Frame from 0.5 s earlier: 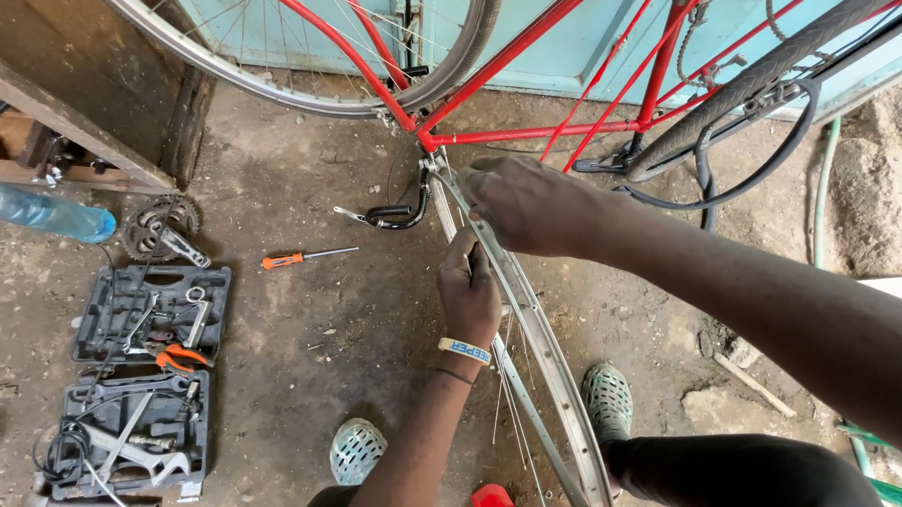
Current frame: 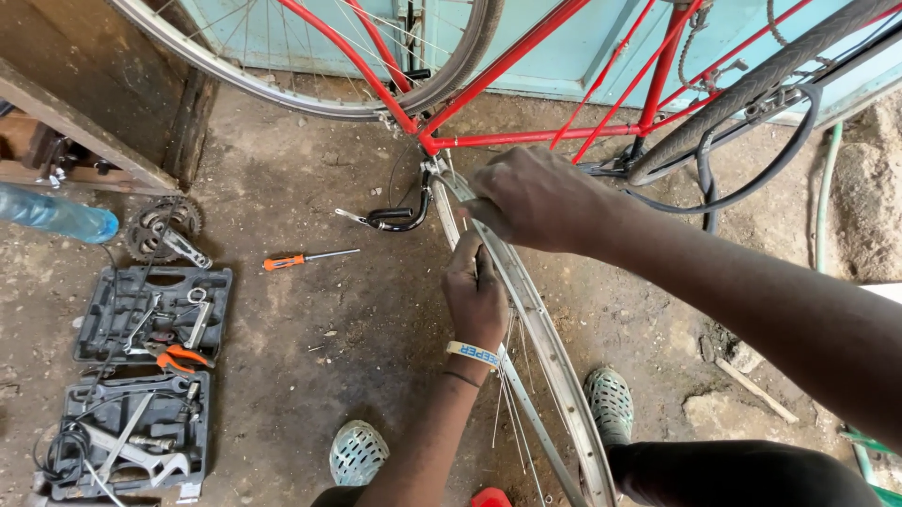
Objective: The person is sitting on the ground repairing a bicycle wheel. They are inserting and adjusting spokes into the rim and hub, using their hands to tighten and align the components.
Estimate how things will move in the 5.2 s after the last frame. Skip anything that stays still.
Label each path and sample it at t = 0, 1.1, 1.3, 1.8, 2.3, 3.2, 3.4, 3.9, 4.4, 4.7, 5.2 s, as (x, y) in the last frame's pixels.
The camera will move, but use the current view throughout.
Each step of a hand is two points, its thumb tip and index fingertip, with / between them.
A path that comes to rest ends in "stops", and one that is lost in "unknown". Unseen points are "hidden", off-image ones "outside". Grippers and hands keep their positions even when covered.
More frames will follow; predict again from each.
silver bicycle wheel with loose spokes: (524, 345) (520, 342) (520, 340) (532, 340) (577, 332) (608, 309) (610, 305) (580, 313) (578, 316) (597, 314) (601, 308)
left hand: (478, 253)/(496, 251) (480, 244)/(491, 229) (483, 241)/(491, 221) (487, 250)/(500, 244) (498, 249)/(516, 260) (545, 249)/(559, 257) (546, 247)/(560, 254) (535, 242)/(550, 245) (536, 245)/(553, 251) (569, 251)/(585, 258) (601, 276)/(605, 270)
right hand: (472, 208)/(490, 209) (500, 176)/(505, 188) (560, 271)/(567, 301) (581, 325)/(551, 351) (638, 271)/(627, 299) (675, 256)/(693, 266) (679, 262)/(703, 268) (578, 387)/(564, 354) (581, 351)/(568, 366) (581, 309)/(566, 287) (578, 312)/(575, 315)

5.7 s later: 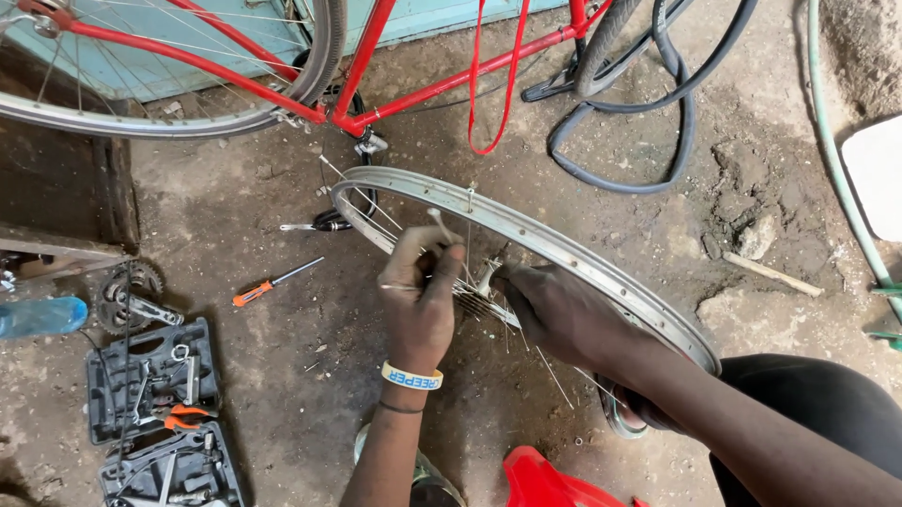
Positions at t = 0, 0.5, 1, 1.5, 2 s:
silver bicycle wheel with loose spokes: (519, 284) (520, 284) (492, 289) (487, 288) (498, 285)
left hand: (459, 245)/(459, 243) (404, 232)/(406, 230) (415, 227)/(420, 221) stops
right hand: (513, 292)/(500, 300) (525, 303)/(503, 301) (508, 315)/(497, 314) (508, 311)/(501, 311) (514, 312)/(507, 318)

